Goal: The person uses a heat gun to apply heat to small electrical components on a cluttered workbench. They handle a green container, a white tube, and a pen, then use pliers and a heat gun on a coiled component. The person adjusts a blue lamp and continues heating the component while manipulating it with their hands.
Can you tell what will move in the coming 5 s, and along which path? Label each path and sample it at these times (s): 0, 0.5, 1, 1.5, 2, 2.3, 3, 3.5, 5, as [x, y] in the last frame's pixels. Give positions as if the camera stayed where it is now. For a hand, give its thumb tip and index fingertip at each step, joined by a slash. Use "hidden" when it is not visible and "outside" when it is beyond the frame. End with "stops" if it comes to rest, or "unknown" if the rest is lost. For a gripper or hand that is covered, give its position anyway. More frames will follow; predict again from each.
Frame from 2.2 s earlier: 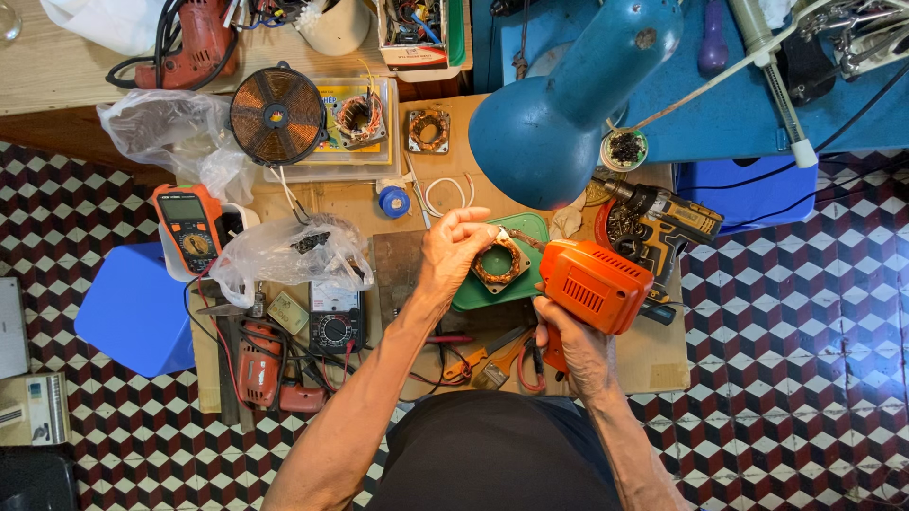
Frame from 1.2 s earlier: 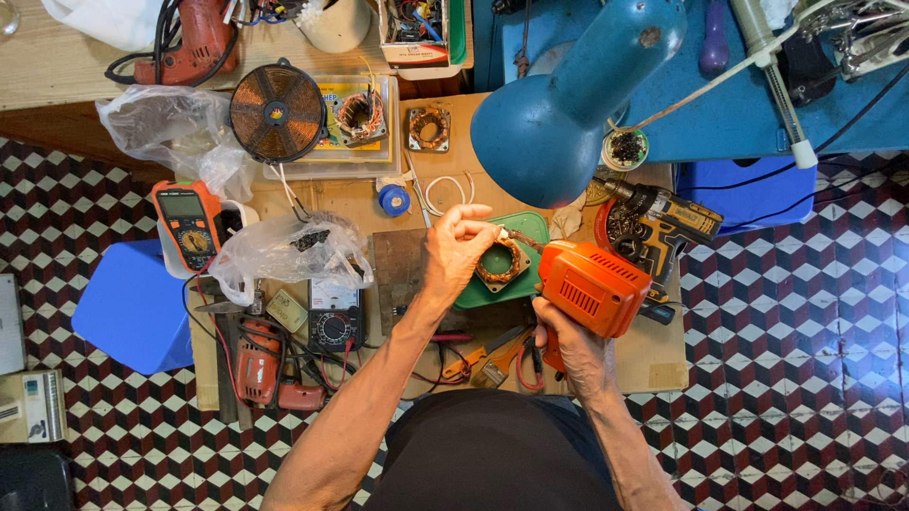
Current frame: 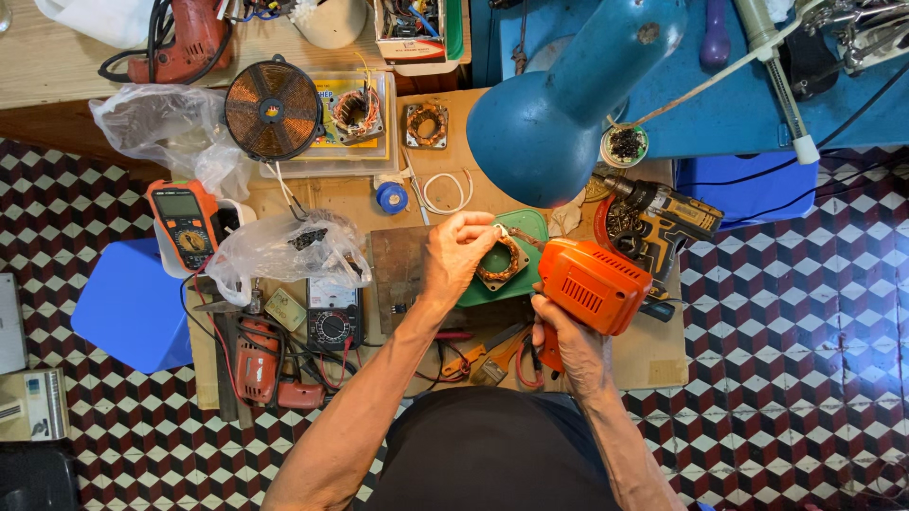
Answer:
orange soldering gun: [594, 285] [607, 288] [605, 280] [591, 279] [579, 280] [579, 279] [581, 278] [579, 282] [676, 437]
left hand: [496, 232]/[491, 220] [475, 210]/[477, 205] [485, 217]/[484, 217] [481, 215]/[482, 213] [483, 224]/[483, 221] [486, 226]/[487, 223] [488, 227]/[487, 226] [487, 229]/[488, 228] [525, 365]/[519, 368]
right hand: [538, 302]/[538, 289] [552, 302]/[553, 282] [553, 300]/[552, 281] [539, 298]/[543, 281] [528, 297]/[529, 302] [529, 296]/[533, 293] [531, 299]/[535, 294] [527, 300]/[533, 293] [670, 415]/[696, 395]

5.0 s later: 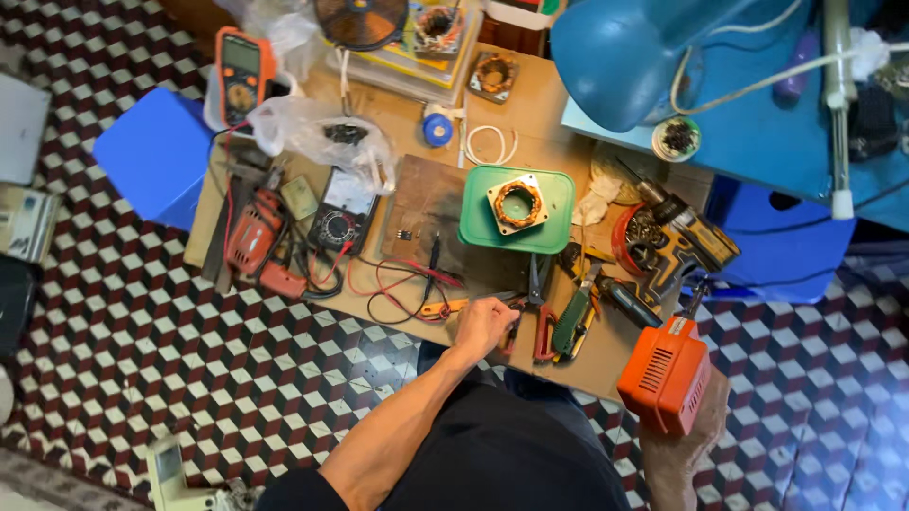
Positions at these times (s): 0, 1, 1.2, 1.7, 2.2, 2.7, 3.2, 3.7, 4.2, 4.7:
orange soldering gun: [665, 375] [825, 232] [839, 139] [846, 108] [830, 90] stops
green utility knife: [571, 321] [571, 321] [571, 321] [571, 321] [571, 321] [599, 271] [573, 296] [605, 284] [585, 277] [585, 277]
left hand: [516, 312]/[508, 315] [586, 285]/[593, 282] [569, 293]/[572, 294] [534, 293]/[538, 291] [557, 313]/[546, 291] [594, 288]/[574, 273] [578, 315]/[563, 295] [601, 287]/[594, 253] [596, 276]/[594, 287] [583, 284]/[603, 289]
right hand: [653, 377]/[688, 361] [774, 235]/[747, 224] [811, 129]/[772, 131] [807, 130]/[799, 143] [622, 318]/[619, 285] [624, 347]/[622, 330] [611, 301]/[622, 295] [620, 302]/[619, 310] outside outside

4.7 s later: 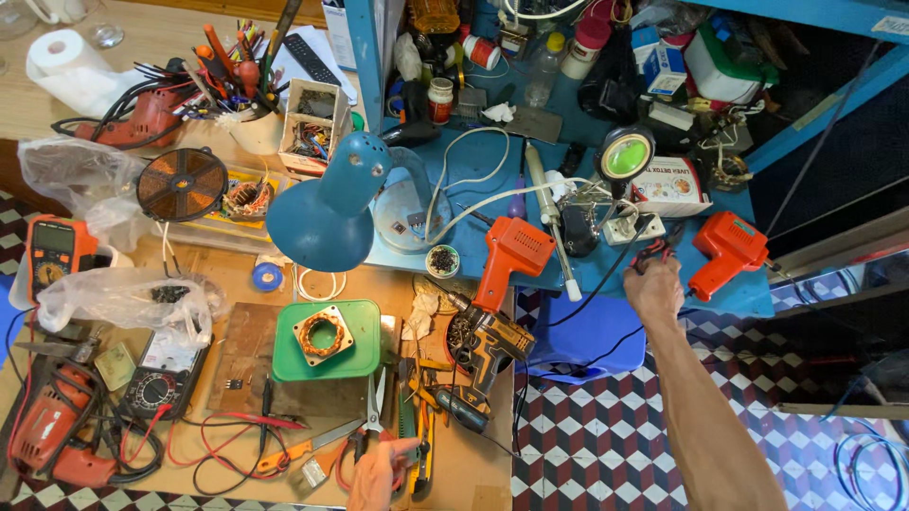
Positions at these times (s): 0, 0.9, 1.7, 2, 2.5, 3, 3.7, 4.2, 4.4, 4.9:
thin metal tweezers: [283, 292] [283, 292] [275, 271] [189, 289] [326, 331] [278, 335] [272, 337] [272, 337] [270, 333] [266, 316]
square motor stator with copper coils: [322, 335] [322, 335] [322, 335] [322, 335] [322, 335] [322, 335] [322, 335] [322, 335] [322, 335] [277, 337]
left hand: [385, 441]/[411, 441] [252, 409]/[257, 410] [298, 293]/[286, 300] [203, 324]/[202, 340] [232, 344]/[239, 354] [288, 294]/[298, 296] [305, 311]/[307, 320] [305, 313]/[309, 316] [302, 306]/[307, 306] [277, 314]/[286, 315]
right hand: [629, 269]/[645, 267] [277, 414]/[282, 402] [247, 440]/[254, 431] [211, 406]/[205, 420] [320, 357]/[324, 355] [301, 343]/[285, 349] [296, 346]/[278, 354] [295, 343]/[278, 355] [292, 341]/[278, 354] [282, 338]/[270, 347]

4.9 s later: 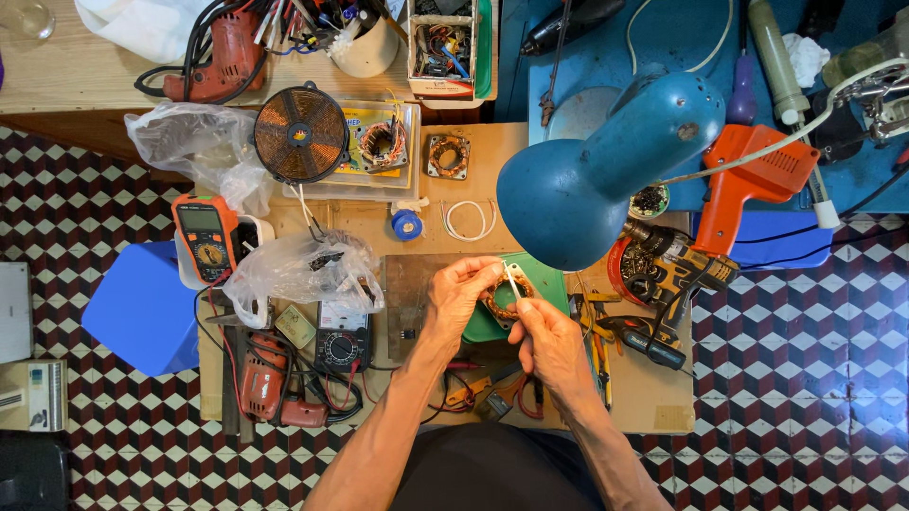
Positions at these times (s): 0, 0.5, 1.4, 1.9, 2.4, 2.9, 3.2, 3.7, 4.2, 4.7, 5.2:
orange soldering gun: [757, 165] [757, 165] [757, 165] [757, 165] [757, 165] [757, 165] [757, 165] [753, 150] [827, 293] [741, 285] [726, 262]
thin metal tweezers: [516, 291] [516, 290] [516, 288] [520, 289] [517, 284] [513, 289] [501, 296] [507, 331] [503, 330] [509, 342] [505, 342]
left hand: [496, 269]/[499, 265] [497, 272]/[500, 267] [496, 272]/[500, 269] [511, 311]/[525, 312] [510, 286]/[527, 287] [511, 298]/[529, 290] [505, 298]/[526, 298] [501, 297]/[518, 297] [504, 300]/[519, 299] stops
right hand: [525, 303]/[504, 310] [526, 302]/[507, 311] [525, 303]/[507, 309] [526, 298]/[528, 299] [517, 299]/[522, 301] [523, 305]/[527, 303] [515, 317]/[518, 311] [703, 176]/[704, 188] [726, 304]/[749, 297] [672, 276]/[680, 276] [667, 259]/[681, 247]

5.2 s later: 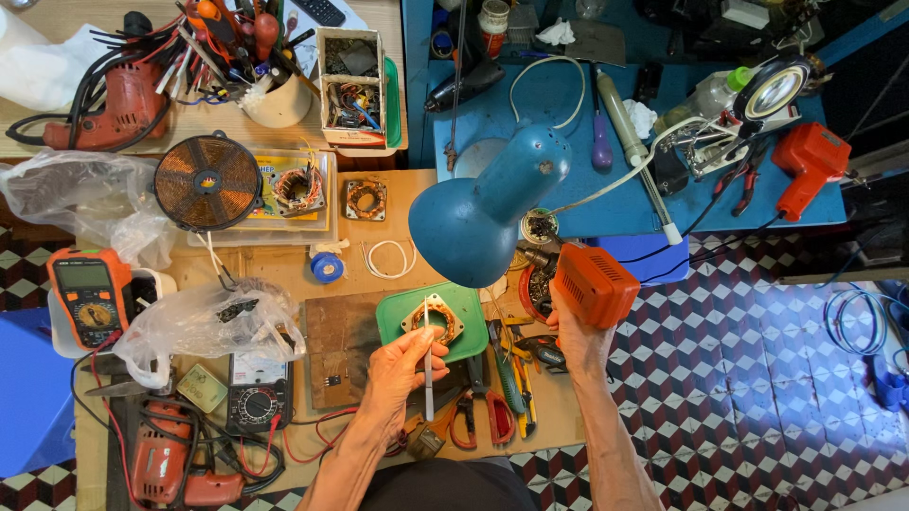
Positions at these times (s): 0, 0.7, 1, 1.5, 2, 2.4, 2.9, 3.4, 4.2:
orange soldering gun: [596, 285] [588, 286] [599, 284] [537, 373] [520, 373] [516, 373] [517, 374] [516, 373] [523, 367]
thin metal tweezers: [428, 359] [426, 363] [429, 362] [425, 362] [426, 338] stops
right hand: [555, 286]/[565, 276] [551, 290]/[560, 283] [558, 289]/[574, 276] [492, 386]/[504, 364] [478, 389]/[485, 372] [473, 391]/[488, 386] [475, 394]/[487, 373] [473, 391]/[483, 376] [479, 378]/[484, 372]

